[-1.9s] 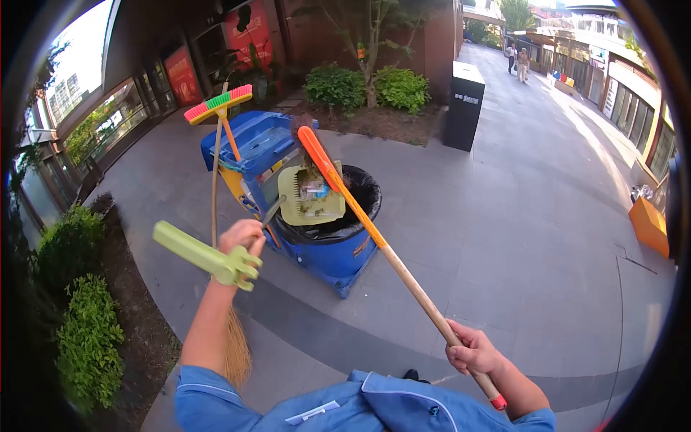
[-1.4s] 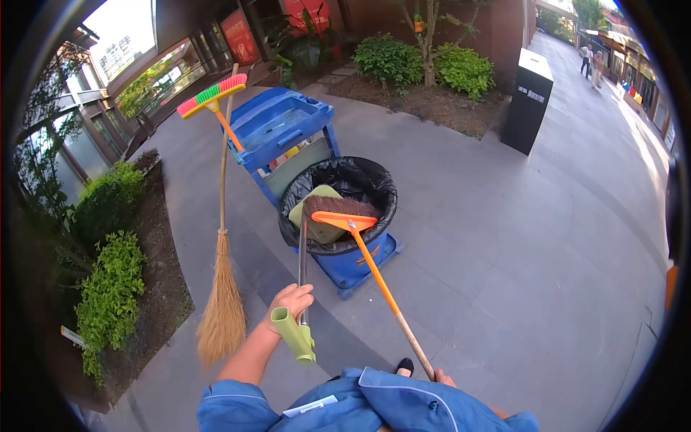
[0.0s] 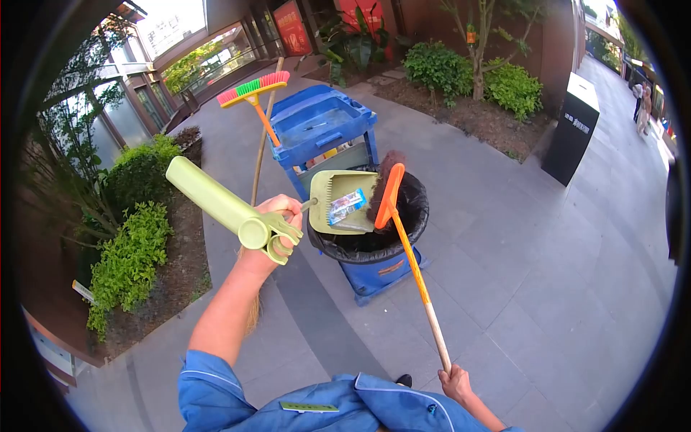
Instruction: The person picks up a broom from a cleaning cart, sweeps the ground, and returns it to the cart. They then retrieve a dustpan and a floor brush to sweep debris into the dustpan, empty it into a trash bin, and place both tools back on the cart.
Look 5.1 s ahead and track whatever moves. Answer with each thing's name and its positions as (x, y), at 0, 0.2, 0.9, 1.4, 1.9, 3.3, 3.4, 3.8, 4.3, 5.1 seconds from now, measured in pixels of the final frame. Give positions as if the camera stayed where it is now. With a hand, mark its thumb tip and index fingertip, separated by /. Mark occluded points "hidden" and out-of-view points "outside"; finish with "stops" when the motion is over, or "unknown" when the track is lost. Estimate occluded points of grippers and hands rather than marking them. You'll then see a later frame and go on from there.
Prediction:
green long-handled dustpan: (339, 201) (340, 200) (319, 187) (269, 212) (187, 274) (152, 300) (147, 298) (130, 305) (119, 278) (136, 208)
orange floor brush with wooden handle: (418, 276) (404, 270) (430, 285) (406, 285) (363, 280) (164, 283) (161, 273) (173, 249) (172, 227) (182, 184)
left hand: (296, 214)/(293, 216) (292, 205)/(289, 205) (281, 217)/(278, 216) (170, 274)/(164, 272) (138, 316)/(133, 315) (119, 318)/(123, 324) (112, 319)/(117, 325) (106, 317)/(108, 322) (101, 292)/(103, 298) (115, 216)/(115, 220)
right hand: (439, 372)/(448, 376) (421, 362)/(425, 372) (451, 368)/(460, 374) (426, 355)/(432, 356) (392, 340)/(400, 342) (191, 287)/(195, 288) (185, 280)/(188, 281) (182, 263)/(184, 263) (175, 233)/(175, 233) (181, 183)/(182, 183)

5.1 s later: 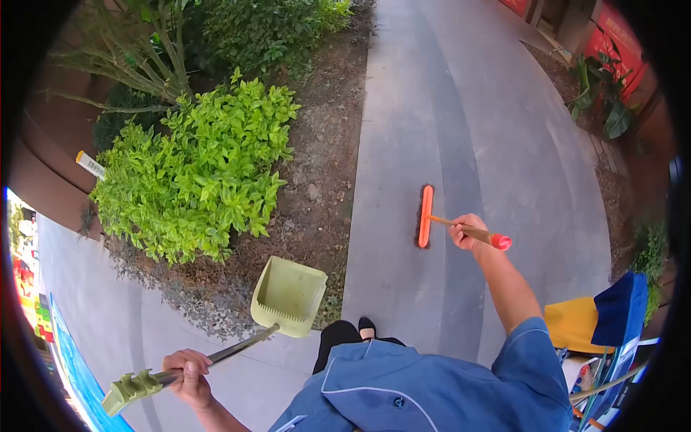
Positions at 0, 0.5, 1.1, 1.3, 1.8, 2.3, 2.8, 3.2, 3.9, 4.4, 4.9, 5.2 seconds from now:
green long-handled dustpan: (288, 296) (308, 140) (386, 89) (401, 91) (494, 139) (575, 158) (583, 289) (575, 323) (571, 290) (548, 372) (531, 428) outside
orange floor brush with wooden handle: (453, 225) (381, 144) (422, 136) (420, 158) (505, 103) (568, 156) (602, 193) (611, 225) (591, 250) (605, 299) (610, 341) (616, 352)
straw broom with bamboo handle: (599, 389) (599, 389) (599, 389) (599, 389) (599, 389) (599, 389) (578, 398) (552, 402) hidden outside (470, 399) (433, 401)
left hand: (190, 364)/(188, 368) (235, 164)/(230, 174) (329, 66)/(321, 73) (357, 60)/(346, 67) (488, 108)/(490, 105) (565, 160)/(569, 160) (597, 218)/(597, 216) (603, 246)/(604, 242) (581, 257)/(582, 257) (582, 319)/(588, 320) (585, 362)/(595, 363) (587, 373)/(598, 374)
right hand: (455, 221)/(456, 224) (377, 142)/(381, 144) (429, 156)/(430, 155) (423, 166)/(425, 167) (509, 117)/(508, 120) (570, 144)/(565, 150) (574, 389)/(571, 402) (556, 392)/(550, 396) unknown

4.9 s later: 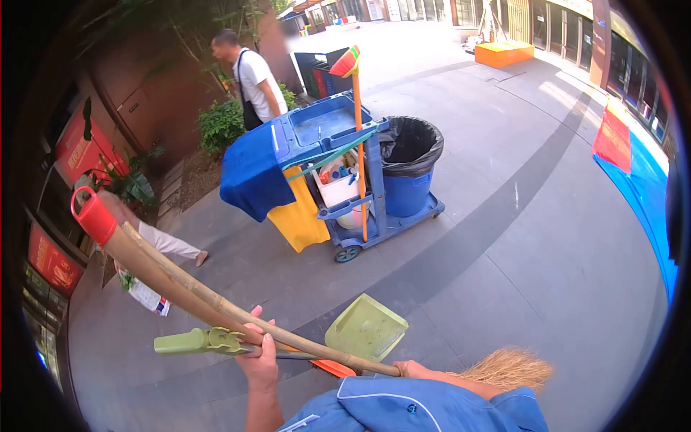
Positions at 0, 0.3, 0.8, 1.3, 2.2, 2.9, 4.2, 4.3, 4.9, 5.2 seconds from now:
green long-handled dustpan: (366, 330) (381, 330) (357, 325) (225, 305) (144, 272) (162, 214) (228, 144) (233, 139) (254, 126) (260, 122)
orange floor brush with wooden handle: (232, 326) (231, 317) (206, 299) (158, 281) (130, 266) (141, 212) (216, 108) (223, 101) (250, 100) (271, 92)
straw broom with bamboo handle: (383, 369) (411, 372) (412, 364) (436, 287) (263, 239) (281, 136) (286, 189) stops
blue cleaning cart: (329, 173) (329, 173) (329, 173) (329, 173) (329, 173) (329, 173) (329, 173) (329, 173) (324, 186) (316, 187)
left hand: (269, 338)/(259, 329) (273, 335)/(262, 326) (254, 322)/(243, 313) (184, 295)/(176, 289) (135, 274)/(133, 271) (147, 215)/(146, 213) unknown
right hand: (395, 379)/(391, 371) (442, 367)/(444, 363) (453, 358)/(447, 362) (485, 282)/(479, 277) (234, 81)/(242, 78) (197, 76)/(197, 60) unknown

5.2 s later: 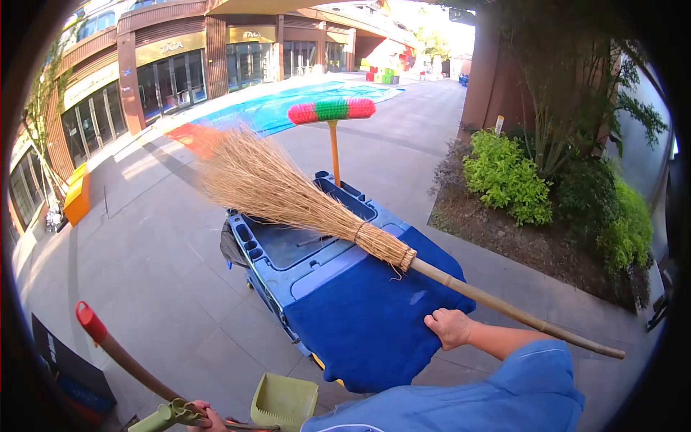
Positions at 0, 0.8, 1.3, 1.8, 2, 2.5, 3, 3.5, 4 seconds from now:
green long-handled dustpan: (284, 402) (164, 286) (179, 217) (225, 165) (244, 157) (283, 133) (309, 123) (330, 114) (349, 107)
orange floor brush with wooden handle: (171, 397) (116, 283) (148, 199) (197, 149) (226, 145) (263, 121) (292, 112) (313, 103) (335, 99)
blue cleaning cart: (351, 286) (314, 234) (315, 172) (337, 142) (345, 133) (358, 124) (370, 113) (379, 109) (391, 105)
left hand: (206, 411)/(204, 404) (131, 291)/(130, 288) (155, 209)/(155, 207) (203, 156)/(204, 155) (229, 153)/(230, 152) (267, 126)/(267, 125) (295, 117)/(296, 116) (316, 108)/(317, 107) (338, 102)/(339, 102)
right hand: (441, 336)/(428, 322) (319, 292)/(316, 270) (310, 197)/(310, 179) (334, 153)/(336, 140) (347, 145)/(348, 134) (356, 126)/(357, 119) (369, 113)/(369, 109) (379, 106)/(379, 103) (391, 103)/(392, 101)

